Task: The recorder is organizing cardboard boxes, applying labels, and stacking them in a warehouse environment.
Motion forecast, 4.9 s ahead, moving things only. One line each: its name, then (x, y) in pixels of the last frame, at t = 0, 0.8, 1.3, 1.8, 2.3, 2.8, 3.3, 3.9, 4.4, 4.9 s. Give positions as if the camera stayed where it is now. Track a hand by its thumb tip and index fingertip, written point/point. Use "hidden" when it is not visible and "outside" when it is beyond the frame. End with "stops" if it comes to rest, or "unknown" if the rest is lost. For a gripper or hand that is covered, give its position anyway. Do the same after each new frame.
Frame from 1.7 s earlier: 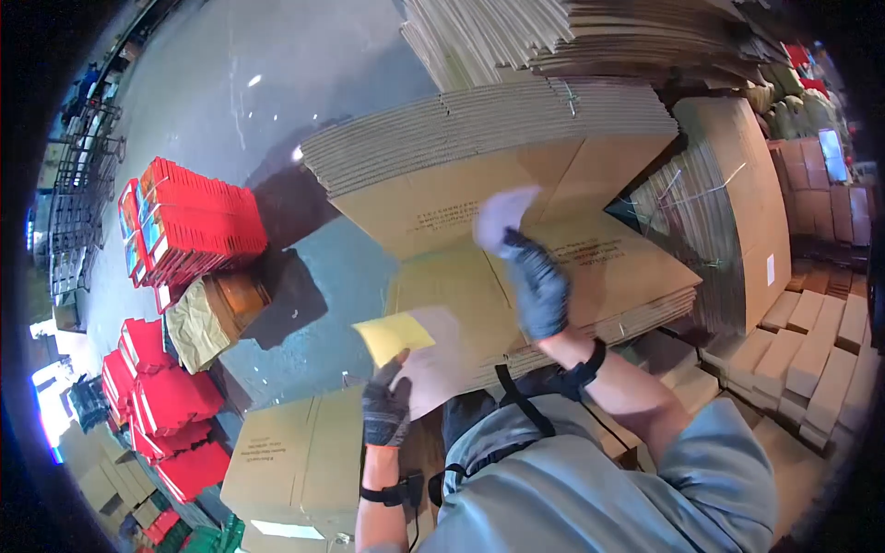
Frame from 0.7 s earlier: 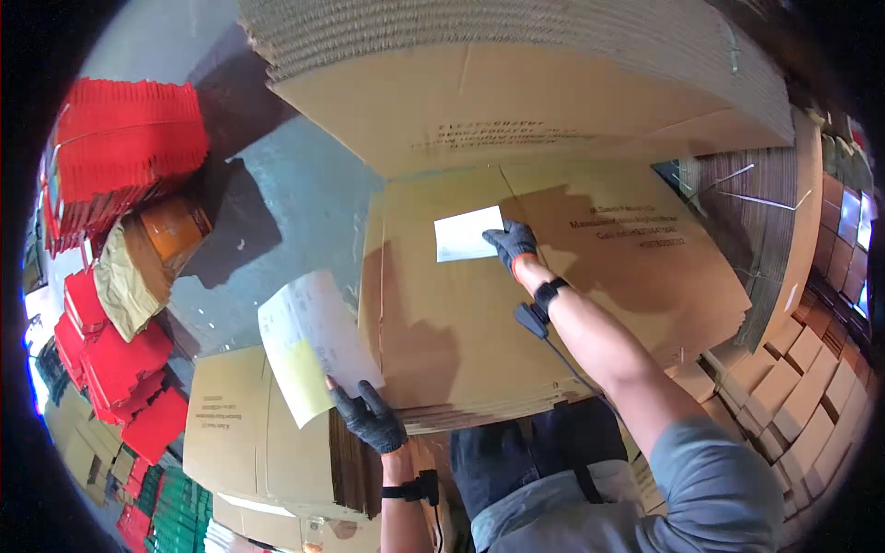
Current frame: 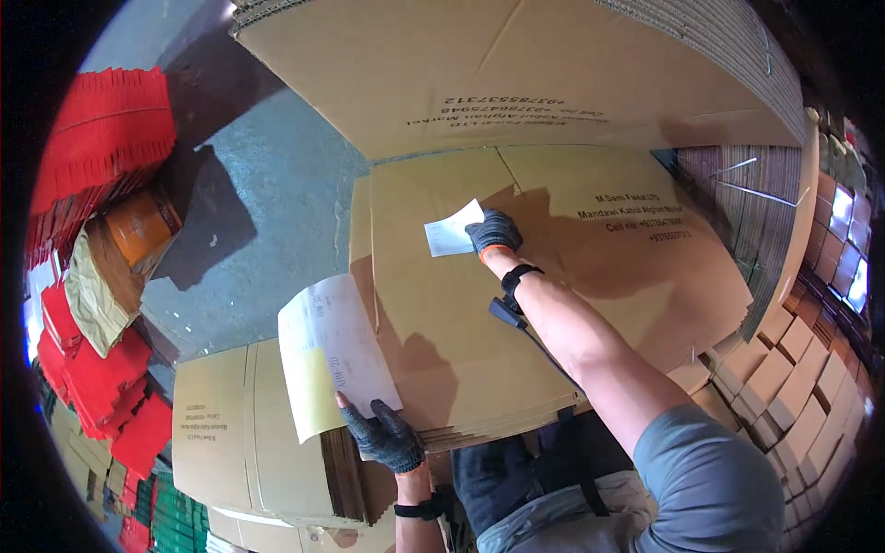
yellow label backing sheet: (336, 354) (344, 331) (322, 323) (408, 350) (453, 361) (343, 377) (321, 374) (333, 352) (341, 355) (282, 349)
white sticker label: hidden hidden hidden (411, 515) (451, 483) (456, 302) (423, 249) (439, 243) (439, 243) (443, 222)
flattened cardboard box: (542, 276) (542, 276) (570, 265) (547, 91) stops
flattened cardboard box: hidden hidden (587, 371) (587, 371) (587, 371) (587, 371) (587, 371) (587, 371) (587, 371) (586, 302)
left hand: (373, 408)/(339, 397) (379, 391)/(345, 378) (325, 385)/(297, 370) (396, 453)/(347, 422) (425, 437)/(409, 422) (328, 458)/(316, 434) (337, 444)/(321, 435) (344, 425)/(329, 414) (331, 419)/(325, 408) (256, 428)/(260, 417)
right hand: (467, 230)/(483, 221) (548, 231)/(562, 209) (553, 381)/(547, 342) (425, 440)/(400, 414) (450, 415)/(444, 406) (472, 225)/(478, 219) (417, 236)/(425, 223) (491, 207)/(501, 178) (529, 256)/(545, 235) (562, 369)/(560, 336)

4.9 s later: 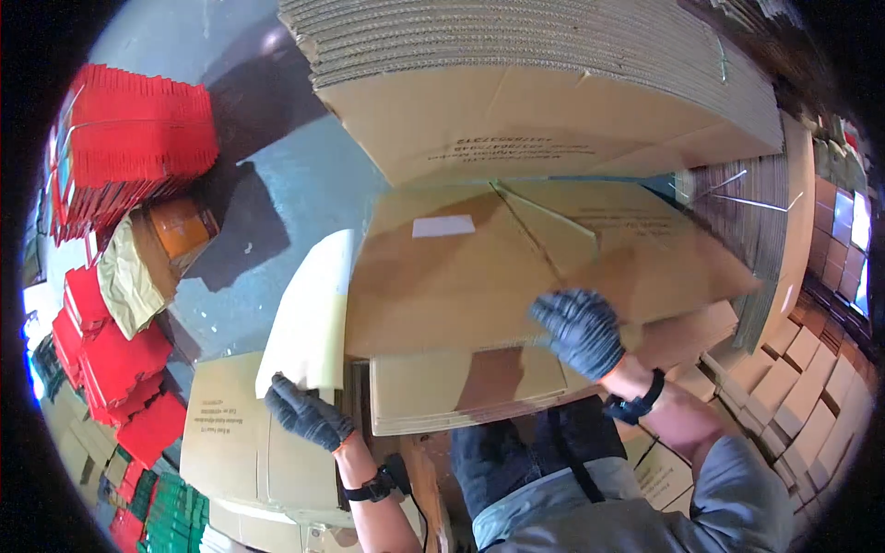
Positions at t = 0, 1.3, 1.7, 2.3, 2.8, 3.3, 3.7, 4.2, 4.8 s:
yellow label backing sheet: (311, 318) (408, 319) (441, 404) (460, 398) (435, 368) (454, 400) (429, 369) (461, 399) (462, 400)
white sticker label: hidden hidden hidden hidden (452, 240) (422, 324) (456, 237) (438, 261) (459, 253)
flattened cardboard box: (539, 270) (520, 133) stops
left hand: (279, 379)/(283, 375) (411, 350)/(404, 338) (420, 378)/(396, 356) (426, 372)/(405, 342) (445, 362)/(442, 345) (418, 352)/(429, 350) (425, 388)/(417, 375) (445, 437)/(444, 427) (446, 434)/(447, 425)
right hand: (541, 347)/(537, 318) (431, 368)/(403, 311) (414, 355)/(411, 344) (426, 344)/(423, 330) (479, 288)/(483, 280) (443, 325)/(437, 241) (470, 230)/(470, 221) (450, 258)/(461, 250) (411, 273)/(421, 248)

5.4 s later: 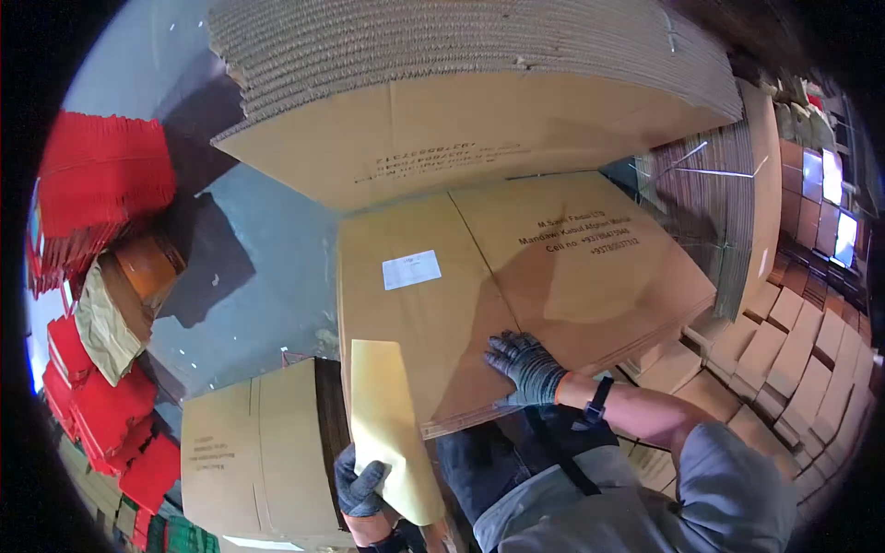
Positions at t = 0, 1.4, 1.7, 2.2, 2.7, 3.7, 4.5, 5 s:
yellow label backing sheet: (389, 426) (417, 442) (399, 421) (447, 430) (446, 429) (421, 433) (568, 488) (630, 444)
white sticker label: hidden (454, 432) (415, 433) (406, 272) (400, 277) (408, 270) hidden hidden
flattened cardboard box: (512, 293) (481, 125) (481, 125) (481, 125) (481, 125) (481, 125) hidden hidden
flattened cardboard box: hidden (493, 294) (493, 294) (493, 294) (493, 294) (493, 289) (475, 328) (485, 445)
left hand: (385, 466)/(386, 450) (367, 450)/(385, 421) (367, 434)/(372, 415) (404, 449)/(405, 438) (407, 451)/(407, 445) (392, 458)/(392, 456) (580, 510)/(581, 507) (643, 452)/(644, 450)
right hand: (501, 397)/(495, 353) (455, 378)/(448, 361) (461, 368)/(463, 369) (415, 263)/(430, 242) (415, 269)/(431, 247) (518, 376)/(506, 328) (471, 220)/(464, 206) (455, 300)/(474, 287)

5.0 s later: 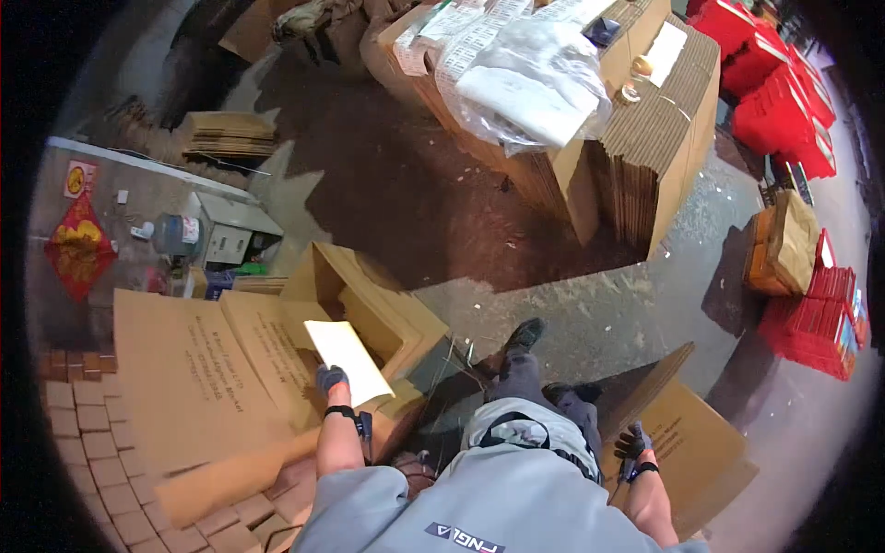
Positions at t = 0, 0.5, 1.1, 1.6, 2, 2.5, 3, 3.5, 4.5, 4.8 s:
full sheet of white labels: (523, 108) (523, 108) (523, 108) (523, 108) (523, 108) (523, 108) (533, 105) (588, 91) hidden (842, 367)
left hand: (325, 364)/(324, 365) (370, 353)/(367, 356) (460, 304)/(459, 299) (523, 107)/(505, 82) (534, 126)/(516, 98) (534, 129)/(518, 99) (531, 130)/(514, 101) (520, 103)/(487, 79) (709, 469)/(694, 479) (696, 467)/(687, 468)
right hand: (641, 419)/(628, 426) (609, 188)/(631, 177) (563, 128)/(590, 129) (579, 127)/(593, 139) (579, 126)/(596, 139) (575, 131)/(608, 143) (579, 122)/(595, 119) (636, 131)/(638, 143) (810, 402)/(806, 395) (795, 426)/(796, 419)

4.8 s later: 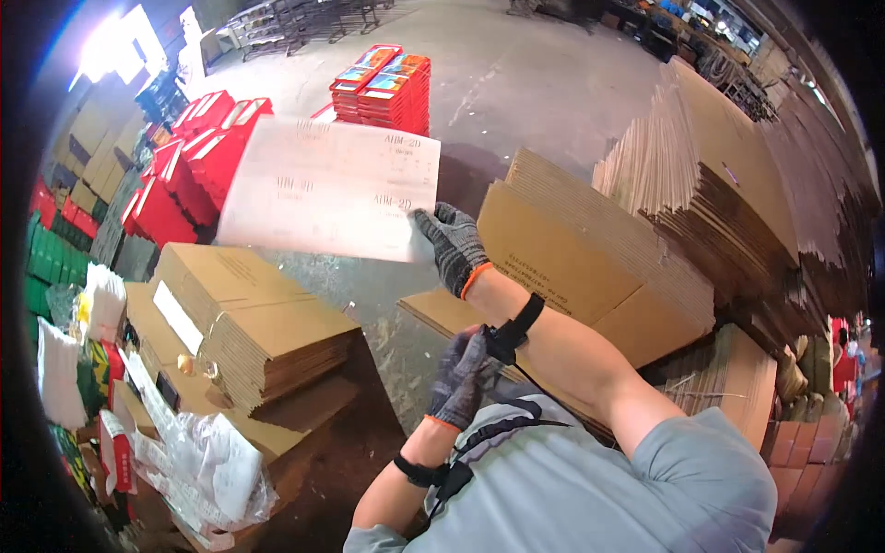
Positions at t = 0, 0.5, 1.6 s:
full sheet of white labels: (332, 189) (417, 223) (491, 245)
left hand: (473, 337)/(485, 332) (354, 281)/(315, 271) (455, 238)/(448, 229)
right hand: (415, 214)/(411, 210) (476, 226)/(476, 226) (552, 250)/(551, 250)

